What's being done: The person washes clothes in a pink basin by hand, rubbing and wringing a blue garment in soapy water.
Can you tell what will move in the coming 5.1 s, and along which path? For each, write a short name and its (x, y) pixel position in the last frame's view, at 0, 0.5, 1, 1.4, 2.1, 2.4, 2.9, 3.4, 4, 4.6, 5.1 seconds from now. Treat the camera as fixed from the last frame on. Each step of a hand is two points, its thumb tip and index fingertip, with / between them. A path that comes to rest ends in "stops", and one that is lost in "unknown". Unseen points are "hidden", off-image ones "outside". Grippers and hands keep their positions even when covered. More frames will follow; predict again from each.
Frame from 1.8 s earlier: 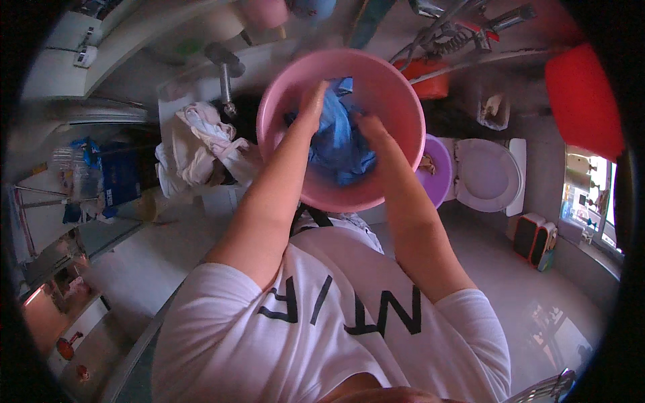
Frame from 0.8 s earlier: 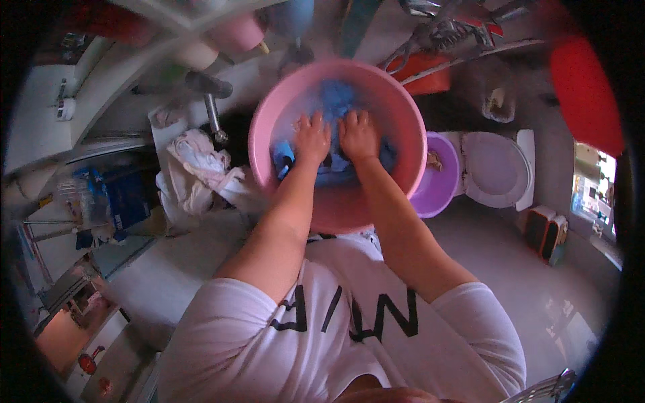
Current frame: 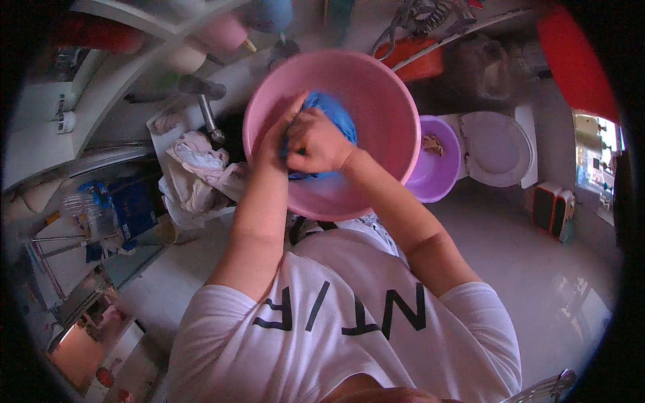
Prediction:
blue garment: (324, 121) (314, 163) (323, 130) (325, 117) (299, 116) (318, 116) (329, 134) (332, 149) (339, 136) (342, 127) (325, 135)
left hand: (291, 96)/(310, 97) (313, 108)/(332, 116) (281, 94)/(312, 93) (269, 110)/(275, 106) (272, 113)/(306, 105) (301, 109)/(317, 113) (309, 130)/(290, 126) (325, 122)/(317, 105) (324, 107)/(314, 82) outside (297, 141)/(308, 142)
right hand: (295, 150)/(303, 147) (320, 111)/(322, 122) (356, 105)/(339, 109) (393, 99)/(388, 103) (290, 155)/(296, 135) (293, 163)/(300, 143) (353, 115)/(368, 95) (331, 120)/(341, 96) (374, 101)/(372, 85) unknown

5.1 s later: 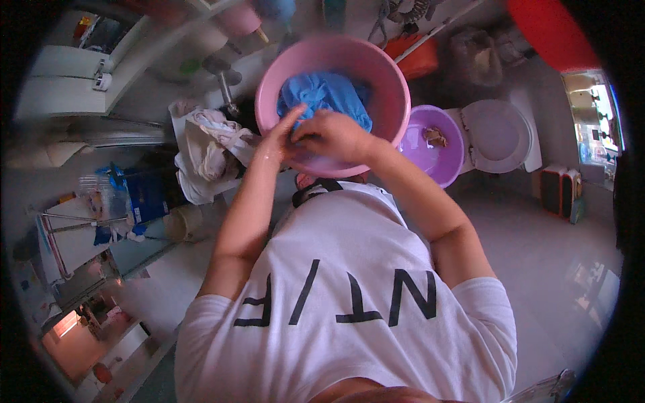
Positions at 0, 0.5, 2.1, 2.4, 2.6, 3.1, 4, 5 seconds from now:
blue garment: (324, 99) (325, 98) (290, 60) (312, 35) (323, 59) (330, 95) (335, 89) (299, 47)
left hand: (301, 107)/(312, 113) (289, 61)/(299, 58) unknown
right hand: (308, 143)/(300, 137) (331, 122)/(352, 110) unknown

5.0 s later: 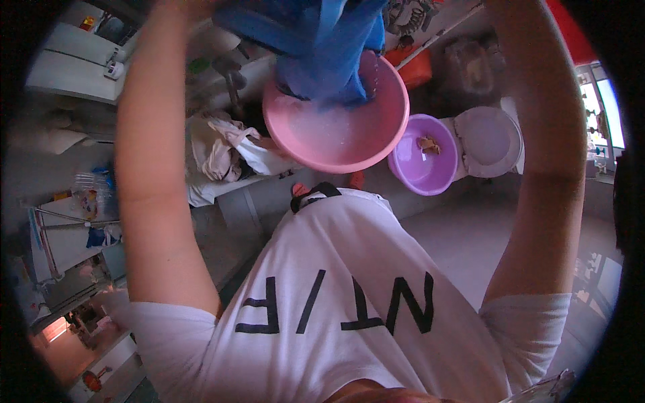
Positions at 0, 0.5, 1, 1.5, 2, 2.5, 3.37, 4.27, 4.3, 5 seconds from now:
blue garment: (322, 45) (338, 94) (380, 43) (348, 35) (331, 96) (335, 114) (347, 104) (352, 98) (351, 98) (332, 88)
left hand: outside (347, 58)/(337, 39) outside (275, 42)/(284, 43) (318, 96)/(304, 72) (330, 112)/(323, 97) (320, 104)/(314, 87) (362, 105)/(329, 73) (365, 111)/(331, 70) (313, 82)/(332, 78)
right hand: outside (348, 32)/(347, 33) (340, 89)/(352, 66) (382, 10)/(372, 6) (353, 108)/(346, 83) (349, 112)/(341, 97) (360, 75)/(357, 74) (355, 66)/(344, 71) (352, 66)/(342, 72) (359, 56)/(342, 59)

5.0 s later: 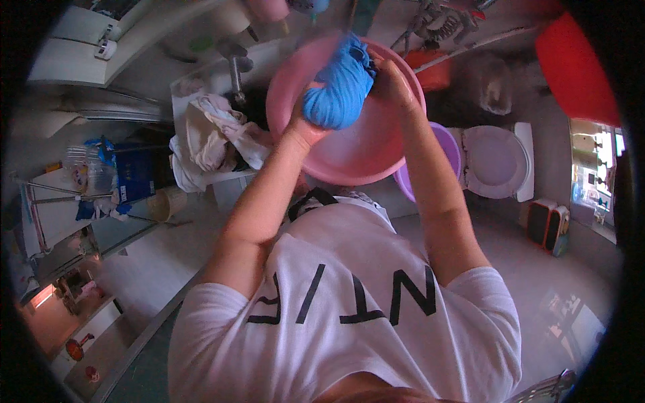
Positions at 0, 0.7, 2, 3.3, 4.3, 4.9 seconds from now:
blue garment: (341, 89) (373, 101) (318, 94) (292, 92) (291, 94) (288, 97)
pink plastic basin: (346, 110) (346, 110) (344, 114) (443, 190) (446, 177) (443, 172)
left hand: (321, 81)/(342, 77) (353, 111)/(344, 69) (327, 99)/(309, 77) (275, 82)/(270, 86) (281, 81)/(283, 86) (280, 84)/(287, 90)
right hand: (376, 58)/(356, 56) (378, 43)/(364, 49) (406, 135)/(403, 130) (467, 213)/(469, 214) (461, 176)/(474, 183) (460, 162)/(464, 159)

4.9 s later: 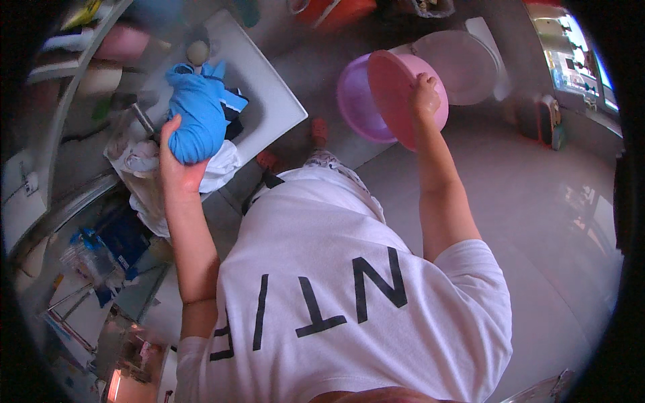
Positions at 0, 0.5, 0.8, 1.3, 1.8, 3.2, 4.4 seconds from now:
blue garment: (198, 113) (204, 112) (230, 82) (330, 69) (330, 69) (284, 36) (260, 43)
pink plastic basin: (405, 99) (424, 92) (394, 78) (333, 68) (292, 48) (286, 32) (284, 29)
left hand: (174, 116)/(190, 108) (177, 119)/(195, 109) (207, 111)/(197, 80) (256, 106)/(221, 95) (252, 102)/(238, 92) (247, 87)/(237, 81) (252, 78)/(242, 77)
right hand: (419, 84)/(422, 78) (449, 95)/(456, 94) (451, 114)/(447, 109) (400, 97)/(398, 89) (360, 72)/(357, 67) outside (271, 7)/(267, 10)

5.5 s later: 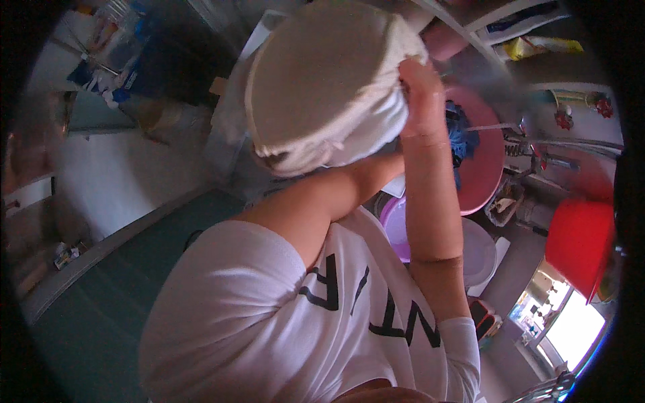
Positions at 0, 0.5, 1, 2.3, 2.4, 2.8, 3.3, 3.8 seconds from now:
blue garment: (459, 136) (459, 136) (459, 136) (459, 136) (459, 136) (459, 136) (459, 136) (450, 147)
pink plastic basin: (467, 151) (459, 150) (472, 155) (454, 151) stops
bundle of white and beige clothes: (331, 89) (314, 103) (348, 93) (471, 261) (454, 254) (416, 228) stops
left hand: (434, 148)/(429, 138) (421, 151)/(416, 144) (424, 143)/(418, 141) (419, 136)/(415, 124) (417, 135)/(413, 125) (418, 140)/(414, 126) (414, 136)/(410, 124) (417, 136)/(410, 124)
right hand: (388, 57)/(378, 41) (327, 94)/(357, 70) (405, 91)/(423, 72) (481, 285)/(488, 283) (464, 268)/(471, 265) (426, 237)/(432, 236) (455, 184)/(464, 177) (453, 161)/(461, 152)

